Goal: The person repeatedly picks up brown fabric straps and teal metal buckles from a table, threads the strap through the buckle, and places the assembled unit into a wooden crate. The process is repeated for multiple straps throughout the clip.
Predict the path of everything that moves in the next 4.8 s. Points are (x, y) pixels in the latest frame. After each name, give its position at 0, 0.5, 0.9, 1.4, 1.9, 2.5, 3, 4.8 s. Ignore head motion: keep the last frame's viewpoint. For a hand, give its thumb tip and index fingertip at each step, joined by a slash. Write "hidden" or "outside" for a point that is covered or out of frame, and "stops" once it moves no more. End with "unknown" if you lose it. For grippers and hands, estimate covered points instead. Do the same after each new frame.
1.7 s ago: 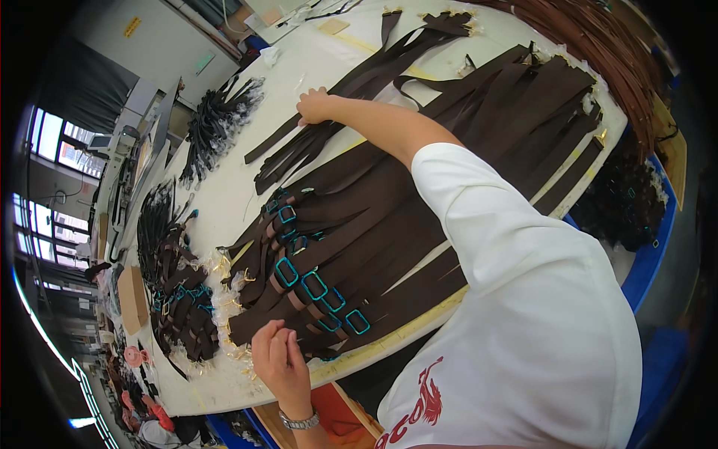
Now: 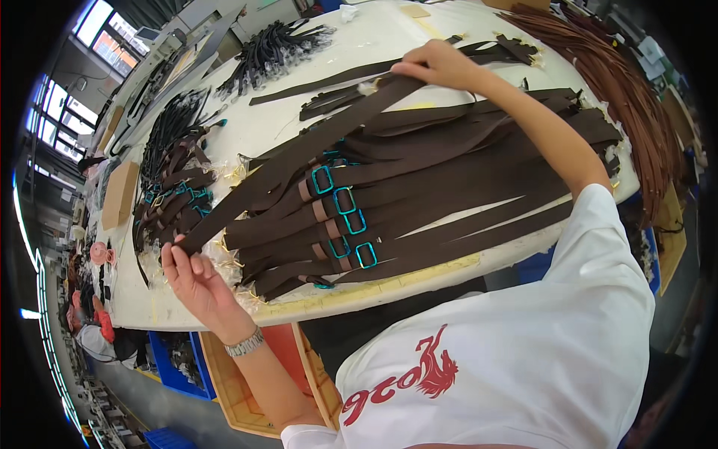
long brown fabric strap with gold clasp: (365, 109) (397, 269) (424, 265) (439, 272) (419, 290) (442, 278) (458, 266) (401, 303)
teal metal buckle: hidden hidden hidden hidden (288, 356) (330, 349) (334, 354) (352, 364)
left hand: (174, 246)/(170, 235) (349, 270)/(359, 263) (206, 240)/(211, 233) (170, 240)/(164, 234) (279, 350)/(275, 355) (340, 359)/(321, 327) (356, 363)/(324, 337) (345, 374)/(333, 366)
right hand: (399, 68)/(420, 72) (405, 177)/(404, 181) (327, 252)/(322, 271) (339, 332)/(349, 353) (299, 331)/(309, 358) (330, 350)/(339, 343) (359, 336)/(370, 359) (362, 375)/(342, 362)

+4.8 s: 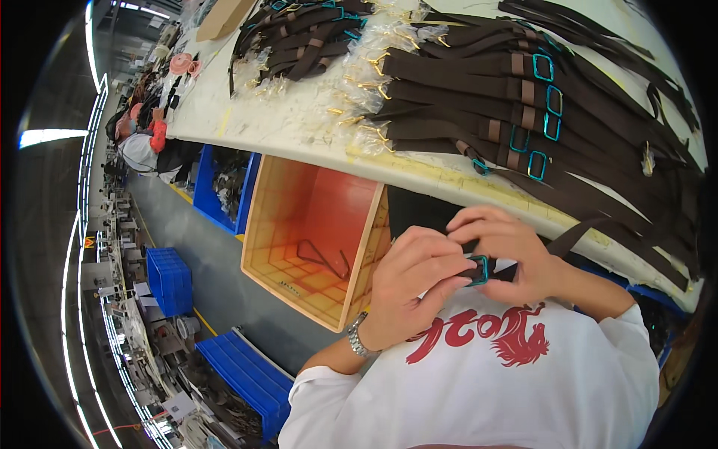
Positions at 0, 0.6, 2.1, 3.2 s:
long brown fabric strap with gold clasp: (574, 235) (588, 236) (579, 234) (595, 226)
teal metal buckle: (480, 269) (451, 283) (453, 289) hidden
left hand: (464, 277)/(466, 261) (416, 281)/(431, 269) (446, 285)/(450, 293) (461, 229)/(469, 222)
right hand: (473, 288)/(467, 262) (466, 293)/(449, 287) (470, 294)/(468, 283) (455, 278)/(457, 258)

